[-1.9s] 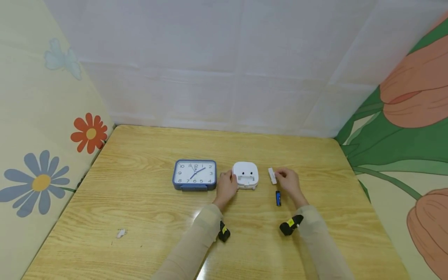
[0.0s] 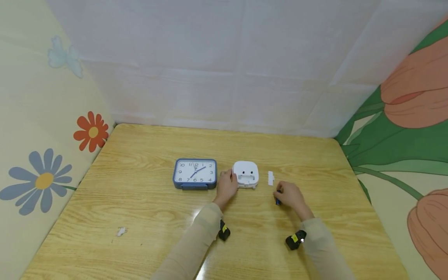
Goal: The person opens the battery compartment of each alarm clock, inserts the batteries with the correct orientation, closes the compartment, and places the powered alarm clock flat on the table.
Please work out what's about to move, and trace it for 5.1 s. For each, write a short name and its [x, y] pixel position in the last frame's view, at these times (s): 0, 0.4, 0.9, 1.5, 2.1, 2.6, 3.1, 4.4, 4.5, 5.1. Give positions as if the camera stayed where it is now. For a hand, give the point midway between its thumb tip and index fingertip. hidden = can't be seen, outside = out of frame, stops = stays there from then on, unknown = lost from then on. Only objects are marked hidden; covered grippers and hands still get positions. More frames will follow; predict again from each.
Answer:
blue and black battery: [278, 198] [274, 194] [265, 188] [259, 180] [256, 176] [252, 177] [250, 177] [247, 177] stops
right hand: [279, 194] [275, 188] [268, 182] [264, 175] [262, 171] [258, 174] [258, 177] stops

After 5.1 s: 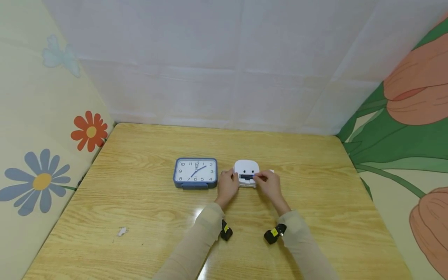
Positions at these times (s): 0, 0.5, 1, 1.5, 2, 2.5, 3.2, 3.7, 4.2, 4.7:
right hand: [257, 178] [257, 178] [256, 178] [256, 178] [256, 177] [259, 176] [268, 177] [279, 179] stops

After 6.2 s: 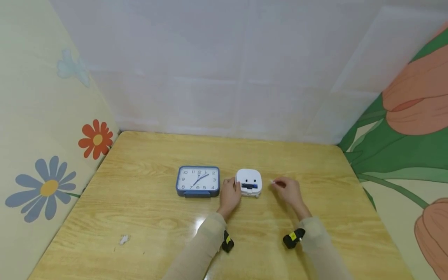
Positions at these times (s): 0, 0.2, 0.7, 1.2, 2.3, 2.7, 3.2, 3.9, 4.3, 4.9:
white battery cover: [273, 182] [273, 181] [271, 181] [265, 183] [254, 185] [252, 184] [252, 187] [253, 186] [248, 185] [246, 184]
right hand: [276, 184] [277, 182] [275, 182] [268, 186] [258, 186] [257, 187] [257, 189] [258, 190] [255, 189] [253, 189]

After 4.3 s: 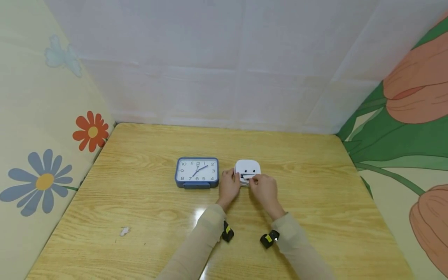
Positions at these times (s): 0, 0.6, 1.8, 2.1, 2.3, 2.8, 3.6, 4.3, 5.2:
right hand: [254, 181] [252, 180] [255, 182] [255, 181] [255, 181] [254, 180] [252, 181] [253, 181] [263, 169]

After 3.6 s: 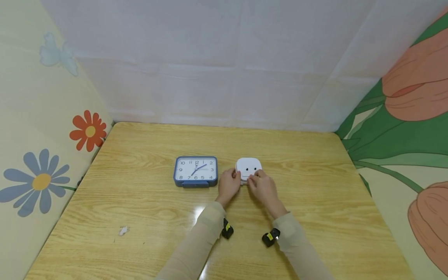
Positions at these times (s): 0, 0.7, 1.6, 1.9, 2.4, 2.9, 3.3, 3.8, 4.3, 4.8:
right hand: [251, 180] [252, 180] [262, 168] [260, 166] [259, 165] [258, 161] [260, 161] [260, 159] [257, 159] [256, 158]

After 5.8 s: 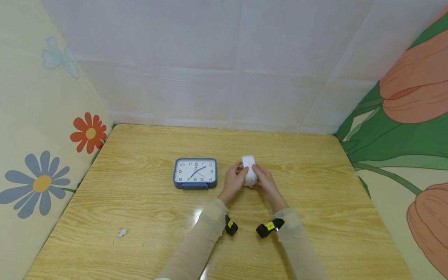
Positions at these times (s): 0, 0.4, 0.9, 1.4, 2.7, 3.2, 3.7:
left hand: [247, 165] [245, 165] [242, 166] [239, 168] [238, 170] [241, 171] [221, 168]
right hand: [255, 165] [255, 165] [254, 167] [254, 168] [257, 172] [260, 172] [263, 173]

